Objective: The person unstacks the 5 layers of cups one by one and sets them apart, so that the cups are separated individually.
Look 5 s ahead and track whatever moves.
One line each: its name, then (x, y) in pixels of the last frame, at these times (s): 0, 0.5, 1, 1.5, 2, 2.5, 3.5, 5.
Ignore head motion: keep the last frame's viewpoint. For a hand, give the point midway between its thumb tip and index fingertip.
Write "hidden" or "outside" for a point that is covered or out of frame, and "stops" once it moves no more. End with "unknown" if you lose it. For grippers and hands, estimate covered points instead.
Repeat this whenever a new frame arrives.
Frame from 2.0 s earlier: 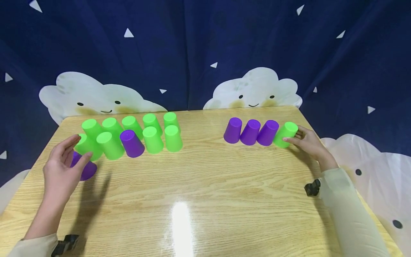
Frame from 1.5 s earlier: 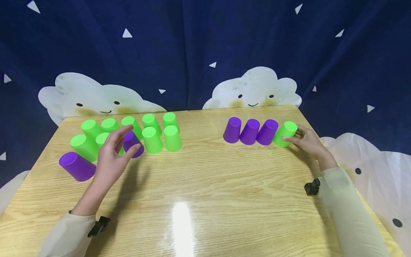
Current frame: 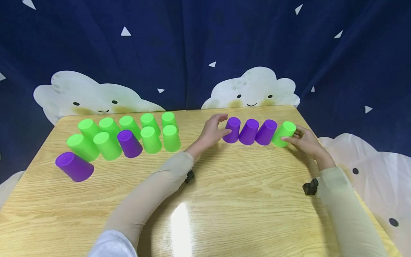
purple plastic cup: (232, 130) (232, 130) (232, 130) (229, 129) (222, 138) (204, 145) (152, 157) (103, 163)
left hand: (231, 122) (236, 122) (236, 122) (233, 122) (226, 129) (206, 137) (152, 150) (100, 155)

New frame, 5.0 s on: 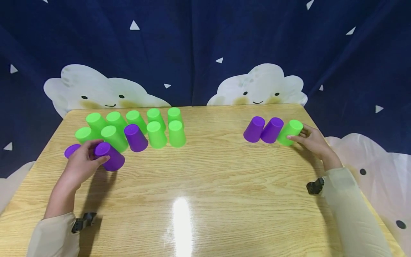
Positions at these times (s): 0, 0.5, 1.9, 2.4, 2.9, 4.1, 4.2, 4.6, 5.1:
purple plastic cup: (254, 129) (254, 129) (254, 129) (254, 129) (255, 129) (252, 131) (251, 133) (242, 137) (220, 143)
left hand: (108, 149) (108, 137) (226, 122) (250, 119) (259, 121) (257, 123) (256, 124) (247, 130) (224, 136)

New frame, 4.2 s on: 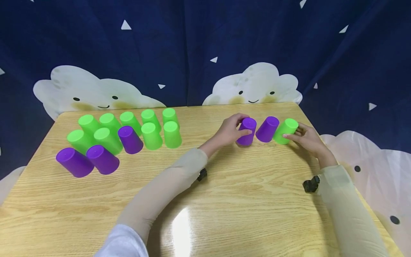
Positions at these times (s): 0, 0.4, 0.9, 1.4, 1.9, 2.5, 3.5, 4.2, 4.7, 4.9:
purple plastic cup: (247, 132) (238, 137) (216, 144) (177, 153) (142, 155) (131, 158) stops
left hand: (251, 124) (243, 129) (219, 136) (180, 146) (144, 148) (128, 149) (131, 141) (196, 129) (242, 126) (255, 125)

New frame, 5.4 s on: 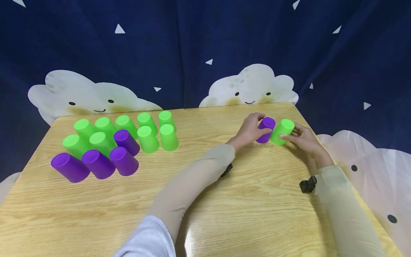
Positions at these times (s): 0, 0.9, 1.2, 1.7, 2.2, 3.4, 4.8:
purple plastic cup: (265, 130) (264, 130) (259, 130) (247, 133) (232, 141) (160, 152) (147, 157)
green plastic cup: (282, 132) (282, 132) (282, 132) (282, 132) (282, 132) (282, 132) (220, 138)
left hand: (269, 122) (269, 122) (264, 122) (252, 126) (236, 135) (161, 145) (145, 150)
right hand: (283, 130) (284, 130) (284, 130) (284, 130) (284, 130) (284, 130) (221, 137)

